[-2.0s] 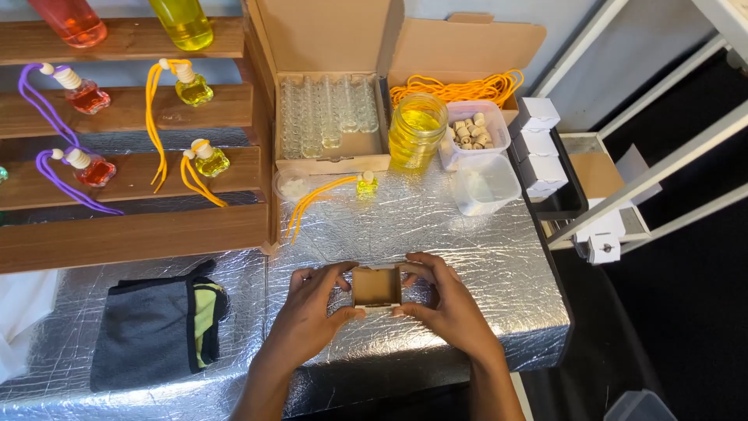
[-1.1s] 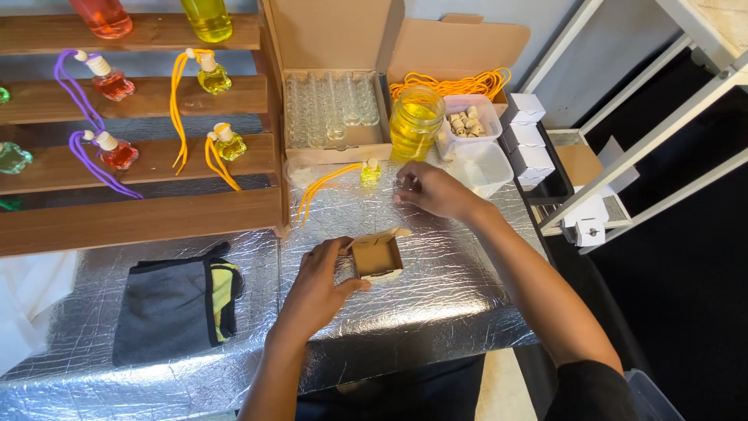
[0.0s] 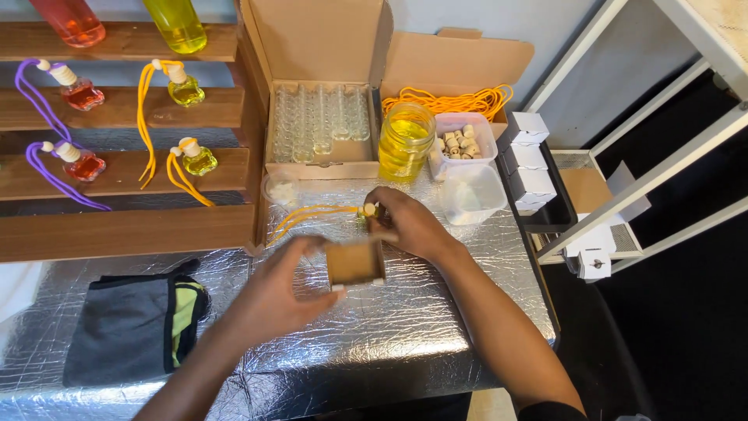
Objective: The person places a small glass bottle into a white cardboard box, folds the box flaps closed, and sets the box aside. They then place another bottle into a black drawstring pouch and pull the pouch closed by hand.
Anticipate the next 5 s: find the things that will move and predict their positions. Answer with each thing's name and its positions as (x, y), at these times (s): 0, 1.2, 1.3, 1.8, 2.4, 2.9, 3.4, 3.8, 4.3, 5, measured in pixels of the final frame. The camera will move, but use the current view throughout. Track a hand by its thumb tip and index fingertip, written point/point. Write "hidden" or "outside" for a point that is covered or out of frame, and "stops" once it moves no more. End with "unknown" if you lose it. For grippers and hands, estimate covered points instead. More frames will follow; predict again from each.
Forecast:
small white cardboard box: (354, 264) (365, 222) (365, 224) (372, 222) (367, 218) (367, 216) (366, 214) (369, 218) (365, 216) (362, 217)
small yellow glass bottle with orange cord: (376, 213) (359, 220) (358, 222) (363, 227) (359, 221) (364, 222) (361, 217) stops
left hand: (339, 298)/(328, 246) (342, 251)/(344, 203) (343, 249)/(341, 208) (345, 246)/(331, 246) (343, 245)/(337, 242) (346, 245)/(359, 220) (342, 247)/(362, 224) (345, 250)/(359, 225) (350, 245)/(355, 220) (350, 246)/(355, 225)
right hand: (372, 229)/(369, 209) (359, 227)/(356, 209) (364, 227)/(362, 208) (376, 228)/(377, 222) (369, 222)/(367, 213) (372, 233)/(360, 228) (368, 251)/(357, 253) (368, 256)/(349, 255) (365, 225)/(363, 222) (365, 232)/(355, 229)

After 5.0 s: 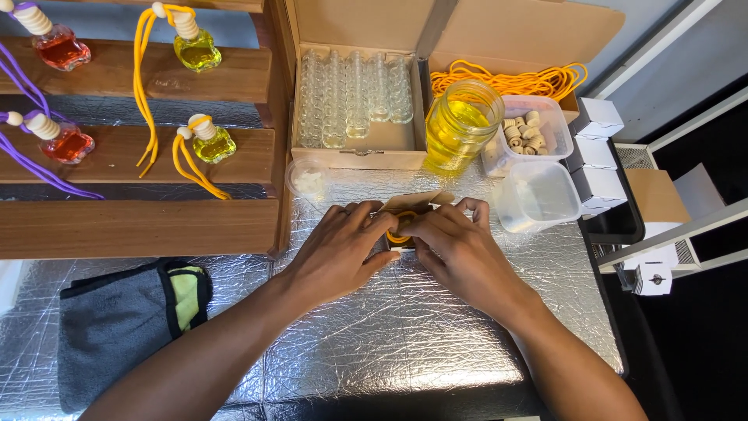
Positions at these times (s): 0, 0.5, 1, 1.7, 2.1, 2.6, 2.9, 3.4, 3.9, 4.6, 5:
right hand: (413, 244)/(402, 240) (412, 248)/(406, 249) (412, 246)/(407, 245) (419, 246)/(415, 243) (425, 247)/(413, 245) (434, 239)/(426, 237) (445, 238)/(433, 216) (444, 237)/(430, 229) (426, 229)/(421, 226) (446, 238)/(433, 230) (441, 250)/(421, 245)

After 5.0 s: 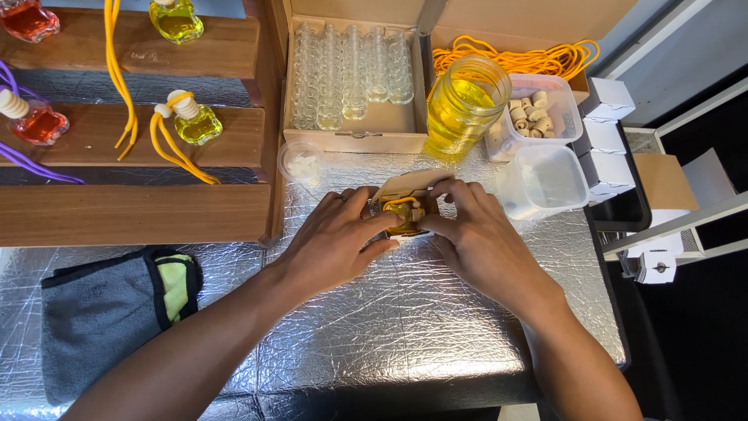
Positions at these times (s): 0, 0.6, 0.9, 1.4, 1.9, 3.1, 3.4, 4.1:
small white cardboard box: (409, 209) (409, 209) (411, 210) (409, 210) (408, 212) (398, 197) (399, 198) (401, 204)
small yellow glass bottle with orange cord: (403, 213) (404, 213) (404, 213) (403, 214) (403, 214) (393, 203) (394, 204) (385, 214)
left hand: (387, 243)/(401, 225) (386, 242)/(401, 223) (387, 242)/(400, 224) (388, 244)/(401, 226) (382, 241)/(375, 211) (378, 233)/(369, 198) stops
right hand: (441, 238)/(421, 233) (450, 226)/(433, 217) (459, 222)/(442, 218) (445, 230)/(425, 216) (440, 232)/(436, 213) (429, 214)/(418, 187) (433, 219)/(425, 185) (434, 221)/(413, 191)

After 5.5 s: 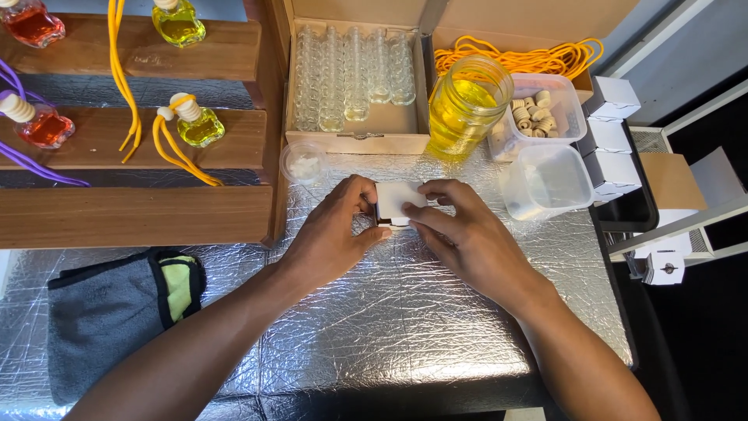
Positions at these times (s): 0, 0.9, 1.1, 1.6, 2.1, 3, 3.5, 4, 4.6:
left hand: (381, 237)/(374, 207) (384, 233)/(373, 212) (389, 224)/(372, 210) (392, 237)/(397, 202) (385, 227)/(404, 203) (384, 218)/(397, 190) (382, 222)/(387, 191) (373, 223)/(393, 199) (379, 223)/(392, 195)
right hand: (417, 227)/(403, 217) (416, 242)/(403, 203) (414, 240)/(403, 193) (423, 231)/(404, 201) (419, 230)/(411, 203) (419, 227)/(426, 197) (412, 222)/(424, 194) (411, 224)/(415, 194) (411, 221)/(416, 193)

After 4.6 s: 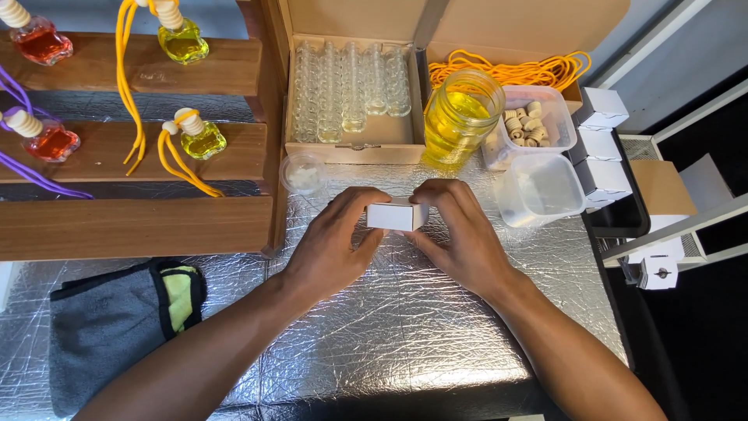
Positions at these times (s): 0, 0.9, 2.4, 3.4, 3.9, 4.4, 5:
small white cardboard box: (396, 216) (395, 212) (378, 207) (379, 220) (399, 202) (389, 207) (396, 194)
left hand: (377, 232)/(389, 204) (371, 228)/(375, 195) (365, 192)/(371, 174) (378, 209)/(370, 183) (389, 221)/(391, 208) (371, 201)/(373, 193) (383, 212)/(376, 206)
right hand: (408, 230)/(412, 202) (409, 232)/(413, 197) (410, 231)/(403, 193) (401, 202)/(389, 189) (422, 185)/(412, 200) (402, 213)/(391, 182) (397, 216)/(398, 162)

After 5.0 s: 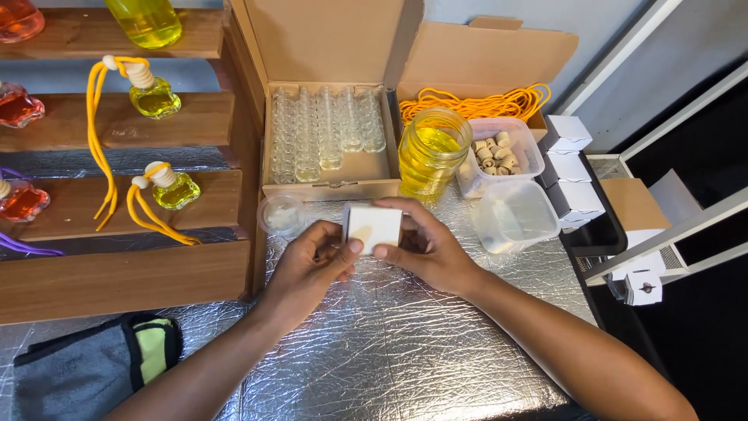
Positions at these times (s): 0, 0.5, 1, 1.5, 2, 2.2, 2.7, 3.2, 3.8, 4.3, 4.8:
small white cardboard box: (373, 229) (363, 223) (369, 223) (376, 249) (374, 268) (376, 259) (366, 252) (367, 231) (647, 105) (607, 150) (599, 173)
left hand: (361, 248)/(355, 242) (346, 234)/(352, 242) (355, 244)/(359, 242) (366, 260)/(360, 277) (357, 243)/(357, 263) (361, 243)/(360, 255) (354, 239)/(345, 249) (349, 246)/(347, 242) (372, 283)/(396, 264) stops
right hand: (375, 251)/(373, 198) (378, 244)/(381, 254) (388, 243)/(386, 252) (396, 234)/(397, 251) (388, 247)/(389, 260) (386, 235)/(380, 240) (364, 289)/(377, 219) (378, 273)/(390, 235) (632, 131)/(655, 129) (599, 161)/(617, 160) (573, 168)/(593, 163)

